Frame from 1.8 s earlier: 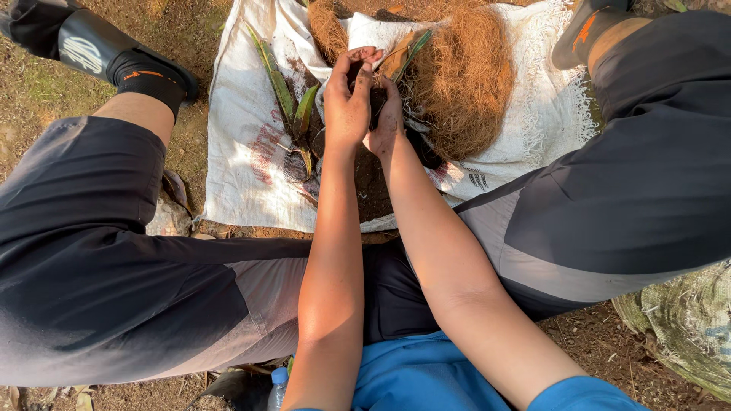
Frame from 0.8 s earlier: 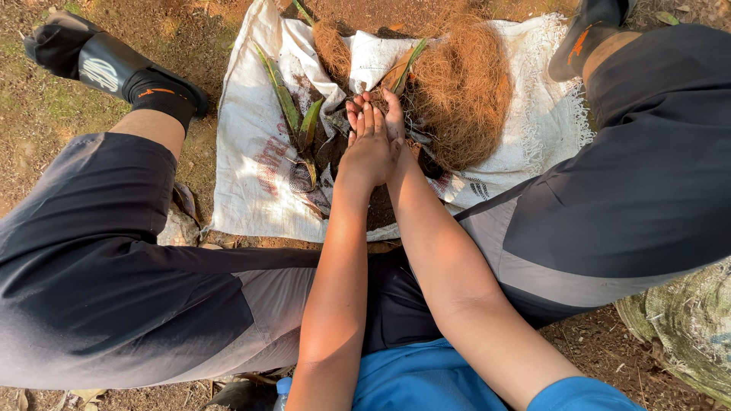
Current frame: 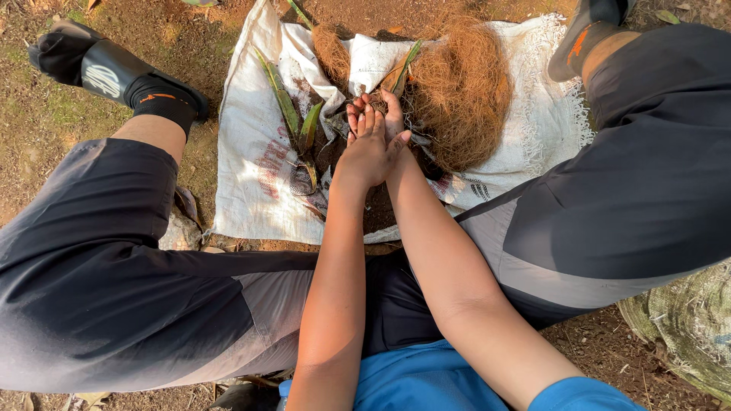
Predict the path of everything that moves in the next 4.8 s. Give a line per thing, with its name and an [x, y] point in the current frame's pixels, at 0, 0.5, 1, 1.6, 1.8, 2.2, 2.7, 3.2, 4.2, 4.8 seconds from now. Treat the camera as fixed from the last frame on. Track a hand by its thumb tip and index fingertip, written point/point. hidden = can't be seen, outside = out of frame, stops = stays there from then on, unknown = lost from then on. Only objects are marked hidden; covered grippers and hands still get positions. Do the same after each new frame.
green seedling with soil root ball: [379, 106] [378, 105] [378, 104] [378, 105] [376, 106] [377, 106] [380, 104] [386, 108] [349, 113] [347, 108]
left hand: [407, 135]/[374, 111] [412, 140]/[376, 109] [414, 141]/[376, 108] [415, 144]/[376, 107] [414, 140]/[373, 109] [413, 138]/[376, 104] [412, 142]/[376, 104] [410, 145]/[379, 113] [332, 99]/[348, 102] [337, 91]/[363, 95]
right hand: [386, 89]/[367, 101] [381, 88]/[367, 102] [382, 86]/[369, 102] [383, 80]/[371, 104] [382, 84]/[369, 107] [385, 82]/[371, 101] [387, 80]/[377, 99] [392, 79]/[384, 102] [351, 110]/[343, 111] [351, 107]/[352, 88]

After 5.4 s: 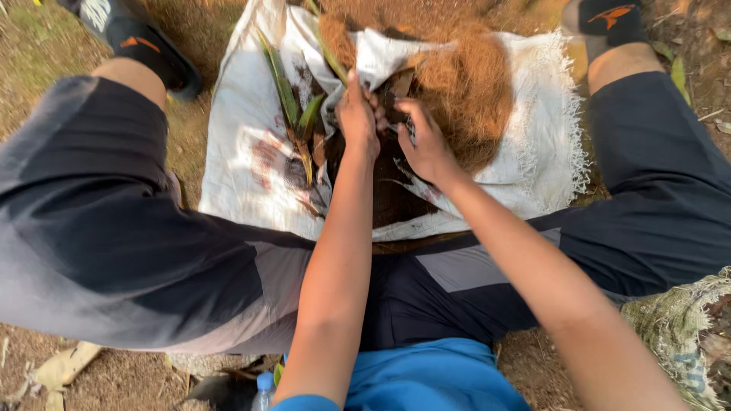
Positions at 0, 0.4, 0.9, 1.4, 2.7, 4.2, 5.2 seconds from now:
green seedling with soil root ball: [360, 100] [375, 87] [368, 78] [349, 64] [346, 129] [382, 137] [372, 131]
left hand: [352, 74]/[365, 98] [376, 64]/[385, 80] [369, 58]/[380, 64] [346, 35]/[356, 58] [343, 110]/[354, 102] [371, 133]/[388, 125] [364, 111]/[384, 127]
right hand: [398, 126]/[397, 101] [378, 183]/[373, 143] [378, 167]/[370, 144] [380, 154]/[371, 137] [367, 155]/[368, 144] [394, 113]/[383, 128] [376, 138]/[372, 126]

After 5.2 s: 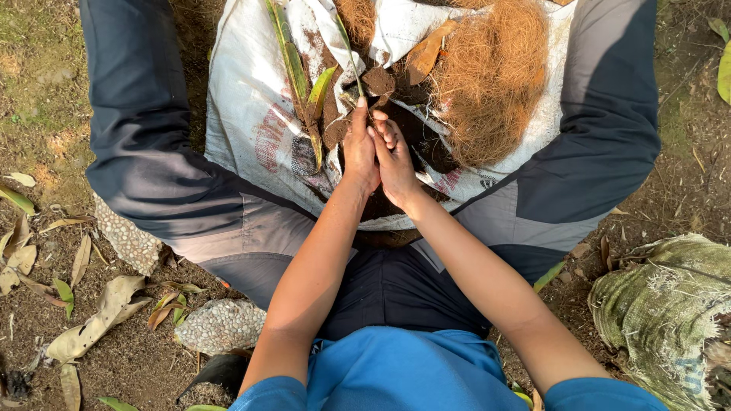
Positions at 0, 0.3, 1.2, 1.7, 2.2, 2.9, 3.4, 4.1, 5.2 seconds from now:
green seedling with soil root ball: [369, 123] [372, 127] [372, 120] [371, 124] [361, 121] [371, 123] [375, 127] [345, 116] [331, 116]
left hand: [360, 102]/[382, 120] [360, 100]/[386, 108] [363, 100]/[388, 122] [360, 103]/[387, 119] [349, 94]/[368, 117] [364, 99]/[377, 118] [369, 104]/[393, 103] [335, 88]/[350, 120] [321, 86]/[335, 111]
right hand: [373, 131]/[370, 115] [386, 120]/[358, 116] [378, 126]/[365, 127] [378, 126]/[359, 121] [369, 157]/[366, 130] [377, 137]/[371, 131] [384, 122]/[366, 119] [377, 147]/[374, 124] [347, 166]/[353, 130]

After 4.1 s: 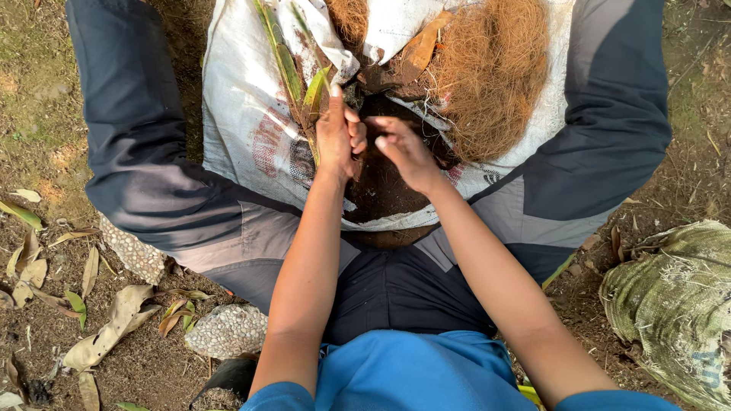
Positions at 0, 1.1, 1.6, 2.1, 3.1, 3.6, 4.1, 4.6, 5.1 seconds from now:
green seedling with soil root ball: [343, 116] [329, 117] [330, 115] [340, 114] [379, 134] [382, 143] [377, 139] [382, 142] [371, 128]
left hand: [331, 88]/[348, 120] [317, 87]/[332, 111] [317, 88]/[332, 109] [333, 87]/[348, 98] [367, 114]/[382, 102] [376, 130]/[390, 115] [366, 120]/[385, 114] [372, 131]/[391, 119] [366, 108]/[382, 109]
right hand: [377, 145]/[372, 122] [348, 166]/[352, 129] [355, 165]/[352, 143] [353, 164]/[350, 150] [404, 109]/[398, 135] [408, 100]/[396, 124] [417, 110]/[400, 136] [419, 110]/[386, 138] [372, 123]/[375, 107]

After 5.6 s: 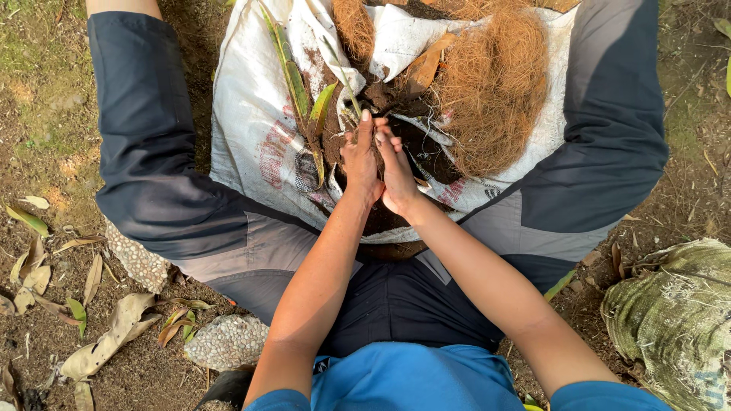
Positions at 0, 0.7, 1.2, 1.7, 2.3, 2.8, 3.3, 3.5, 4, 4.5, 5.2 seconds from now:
green seedling with soil root ball: [372, 137] [382, 109] [380, 58] [370, 56] [371, 62] [369, 60] [359, 54] [361, 58] [336, 46] [341, 52] [345, 53]
left hand: [363, 115]/[385, 124] [369, 82]/[400, 96] [350, 15]/[401, 23] [340, 11]/[388, 16] [350, 18]/[396, 43] [346, 12]/[386, 42] [335, 12]/[381, 43] [337, 12]/[381, 43] [305, 15]/[340, 38] [315, 23]/[347, 38] [321, 19]/[352, 38]
right hand: [384, 136]/[369, 129] [387, 100]/[363, 108] [390, 38]/[373, 45] [389, 29]/[353, 33] [384, 46]/[356, 53] [381, 44]/[364, 58] [370, 43]/[355, 57] [367, 48]/[356, 60] [359, 183]/[370, 133] [369, 166]/[363, 150] [364, 162]/[361, 146]

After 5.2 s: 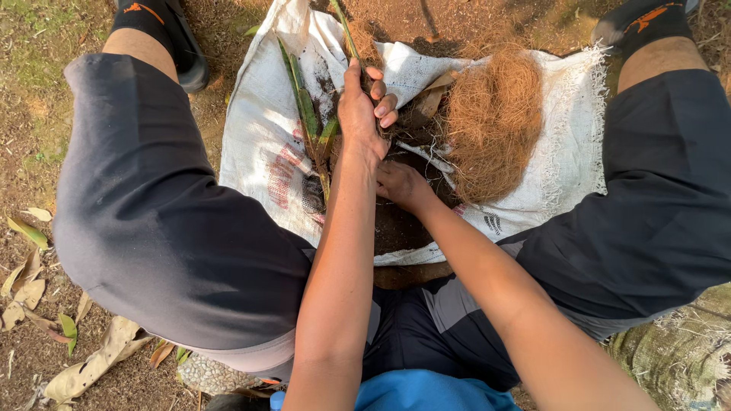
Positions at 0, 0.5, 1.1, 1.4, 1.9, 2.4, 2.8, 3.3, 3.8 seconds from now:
green seedling with soil root ball: [367, 89] [374, 98] [402, 125] [401, 125] [400, 119] [400, 121] [395, 117] [370, 102] [371, 105]
left hand: [348, 60]/[374, 77] [349, 64]/[381, 71] [385, 102]/[411, 100] [382, 87]/[413, 89] [384, 85]/[411, 82] [383, 96]/[403, 87] [377, 85]/[399, 79] [340, 76]/[367, 80] [335, 75]/[367, 70]
right hand: [373, 188]/[370, 173] [421, 90]/[457, 109] [386, 120]/[402, 119] [402, 127]/[412, 121] [415, 119]/[404, 108] [416, 115]/[401, 106] [394, 115]/[388, 93] [365, 112]/[396, 93] [367, 87]/[398, 83]

